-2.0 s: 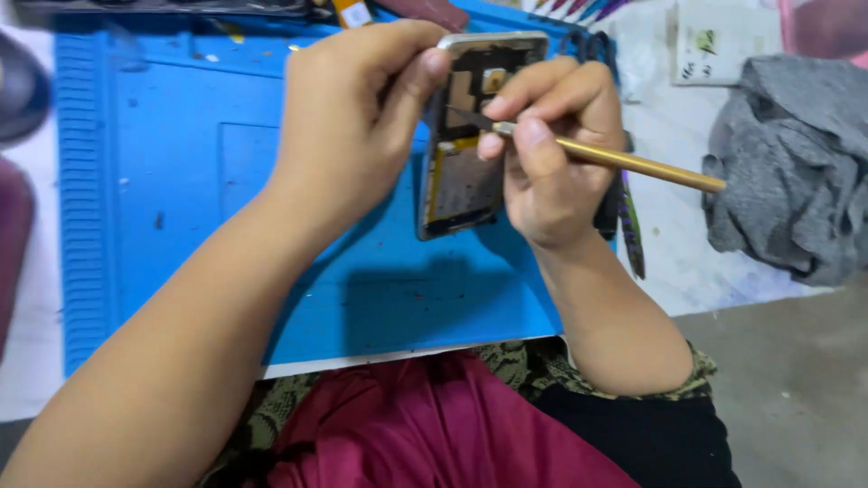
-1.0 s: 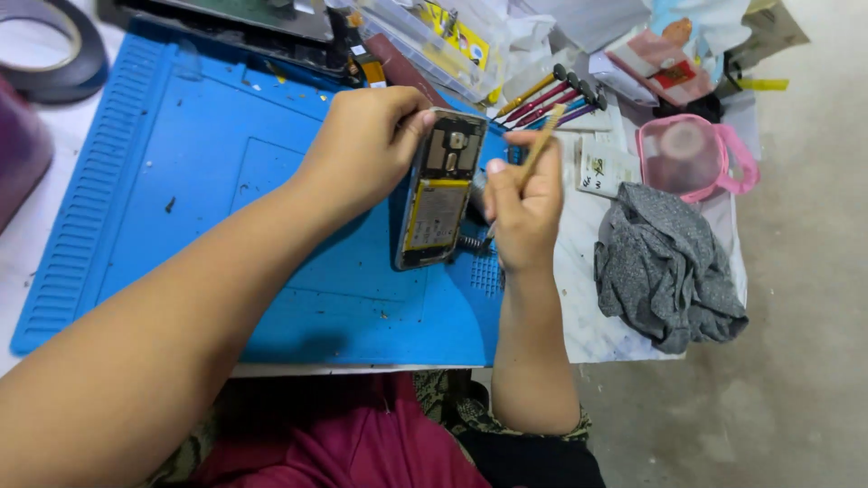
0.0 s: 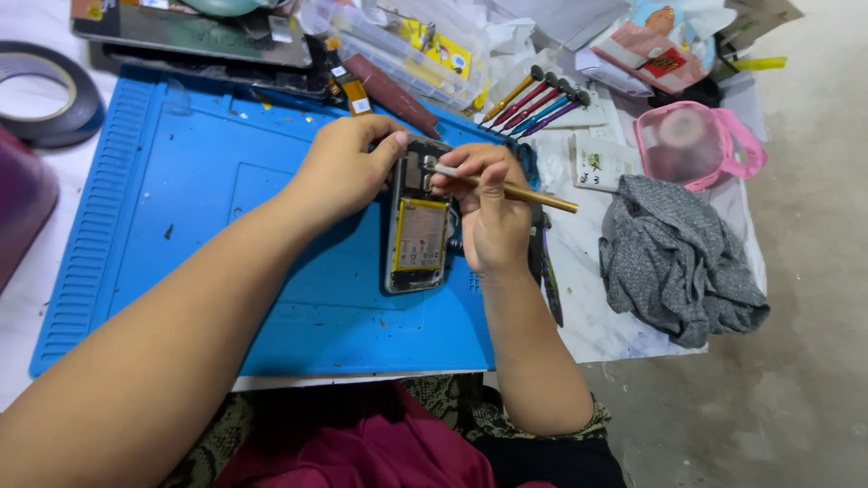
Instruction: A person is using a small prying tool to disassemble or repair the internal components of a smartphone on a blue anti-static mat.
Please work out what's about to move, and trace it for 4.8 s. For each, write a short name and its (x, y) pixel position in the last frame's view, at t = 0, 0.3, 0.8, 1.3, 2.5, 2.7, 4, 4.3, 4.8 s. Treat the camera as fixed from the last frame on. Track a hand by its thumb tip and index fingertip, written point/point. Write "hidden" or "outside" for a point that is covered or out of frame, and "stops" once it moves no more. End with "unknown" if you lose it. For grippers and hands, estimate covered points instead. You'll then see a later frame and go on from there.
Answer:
gold-handled craft knife: (502, 188) (507, 179) (512, 185) (512, 195) (521, 205) (522, 199) (516, 204) (512, 203) (510, 199)
left hand: (401, 137)/(413, 142) (408, 134)/(417, 133) (409, 137)/(421, 137) (415, 137)/(429, 133) stops
right hand: (502, 163)/(466, 175) (465, 159)/(477, 160) (461, 159)/(478, 171) (461, 168)/(474, 181) (476, 169)/(485, 185) (487, 167)/(487, 179) (458, 170)/(469, 190) (448, 176)/(462, 195) (442, 182)/(459, 198)

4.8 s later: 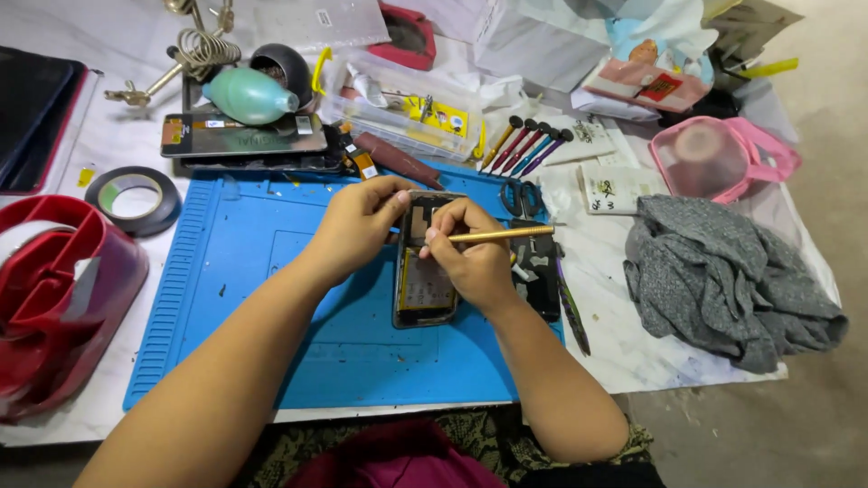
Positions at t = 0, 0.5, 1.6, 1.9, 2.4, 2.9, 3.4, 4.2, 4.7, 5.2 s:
gold-handled craft knife: (488, 236) (483, 240) (489, 238) (506, 228) (515, 227) (505, 232) (500, 233) (513, 231) (509, 236) (514, 238)
left hand: (404, 194)/(419, 191) (400, 193)/(413, 191) (406, 190)/(418, 188) (405, 189)/(419, 186) (404, 196)/(422, 186) (423, 211)/(422, 209) (416, 214)/(412, 217) (413, 211)/(412, 214) (418, 211)/(414, 212) (420, 214)/(416, 215)
right hand: (426, 229)/(443, 241) (421, 232)/(438, 245) (426, 234)/(444, 246) (450, 212)/(466, 225) (459, 202)/(472, 215) (454, 207)/(468, 220) (448, 213)/(462, 225) (459, 209)/(473, 222) (454, 215)/(469, 227) (454, 214)/(468, 229)

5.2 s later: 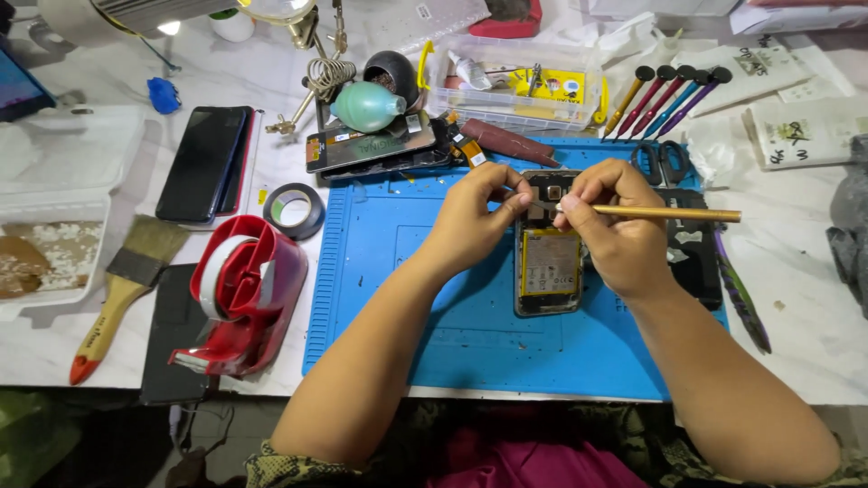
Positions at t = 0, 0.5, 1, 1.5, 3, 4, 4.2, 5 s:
gold-handled craft knife: (643, 211) (643, 212) (643, 212) (604, 236) (626, 196) (657, 193) (650, 194) (627, 220)
left hand: (530, 194)/(526, 196) (531, 195)/(527, 194) (527, 186)/(522, 201) (512, 194)/(526, 183) (520, 195)/(533, 185) (517, 177)/(536, 175) (518, 176)/(539, 177) (522, 182)/(539, 179)
right hand: (566, 191)/(584, 206) (569, 191)/(590, 204) (571, 193)/(590, 207) (557, 249)/(550, 252) (584, 192)/(576, 198) (602, 182)/(593, 194) (579, 192)/(590, 195) (556, 200)/(573, 212)

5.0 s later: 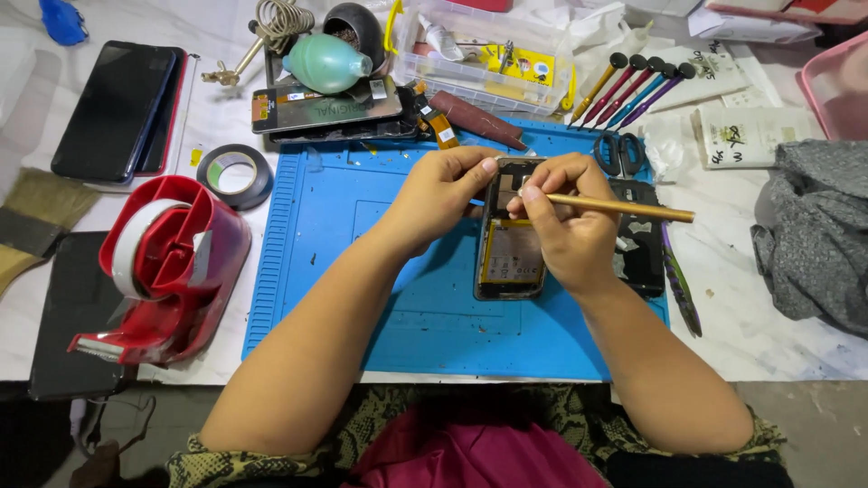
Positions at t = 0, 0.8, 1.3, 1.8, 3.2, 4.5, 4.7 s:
gold-handled craft knife: (599, 205) (604, 209) (602, 202) (589, 209) (601, 206) (509, 263) (510, 264)
left hand: (495, 160)/(511, 158) (500, 162)/(515, 156) (499, 160)/(511, 155) (493, 160)/(505, 155) (493, 161)/(506, 157) (490, 165)/(506, 177) (489, 165)/(504, 178)
right hand: (531, 180)/(546, 194) (532, 176)/(548, 194) (532, 173)/(546, 192) (516, 186)/(535, 207) (526, 185)/(541, 202) (495, 202)/(491, 203) (497, 202)/(493, 199)

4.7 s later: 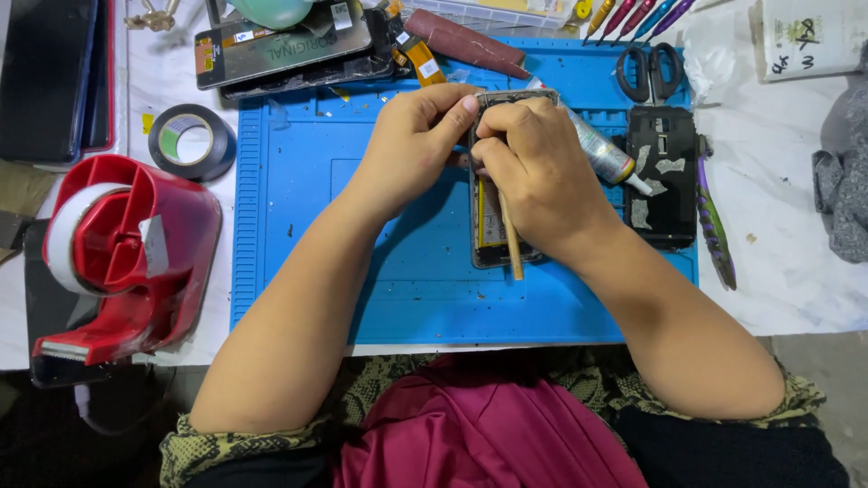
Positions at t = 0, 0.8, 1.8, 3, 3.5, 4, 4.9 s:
opened smartphone with yellow-edged battery: (499, 183) (509, 180) (514, 179) (524, 182) stops
gold-handled craft knife: (507, 221) (551, 180) (622, 122) (635, 135) (627, 138) (629, 126) (622, 130)
left hand: (477, 99)/(499, 114) (479, 101)/(497, 112) (470, 114)/(507, 113) (488, 118)/(523, 107) (499, 158)/(524, 101) stops
right hand: (489, 146)/(484, 143) (505, 132)/(501, 129) (546, 102)/(564, 103) (563, 98)/(583, 117) (540, 108)/(562, 118) (551, 98)/(570, 108) (544, 101)/(561, 116)

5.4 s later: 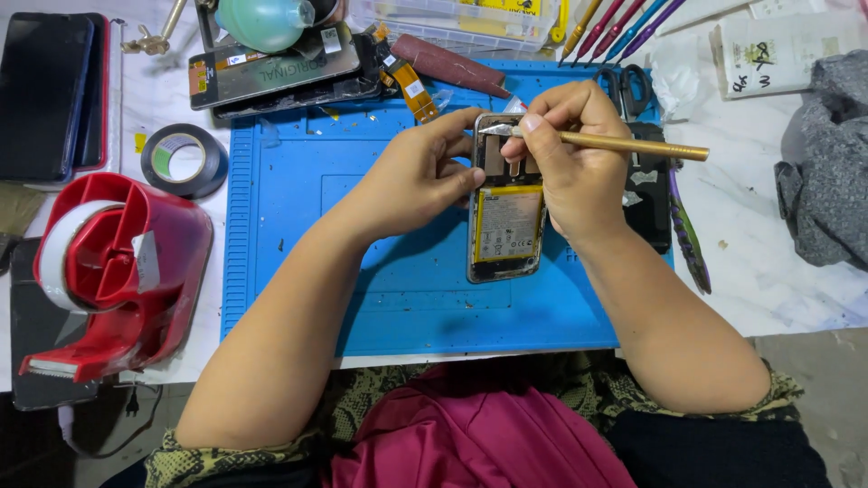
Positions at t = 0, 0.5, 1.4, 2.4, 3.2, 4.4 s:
opened smartphone with yellow-edged battery: (509, 197) (506, 198) (505, 198) (504, 196) (460, 158) (472, 159)
gold-handled craft knife: (599, 141) (592, 149) (596, 144) (590, 148) (512, 147) (516, 165)
left hand: (487, 173)/(508, 123) (482, 174)/(504, 132) (484, 174)/(506, 122) (477, 169)/(502, 126) (441, 109)/(473, 96) (464, 119)/(481, 105)
right hand: (527, 116)/(542, 129) (517, 123)/(536, 141) (522, 118)/(540, 129) (518, 121)/(535, 132) (526, 140)/(495, 137) (497, 142)/(500, 106)

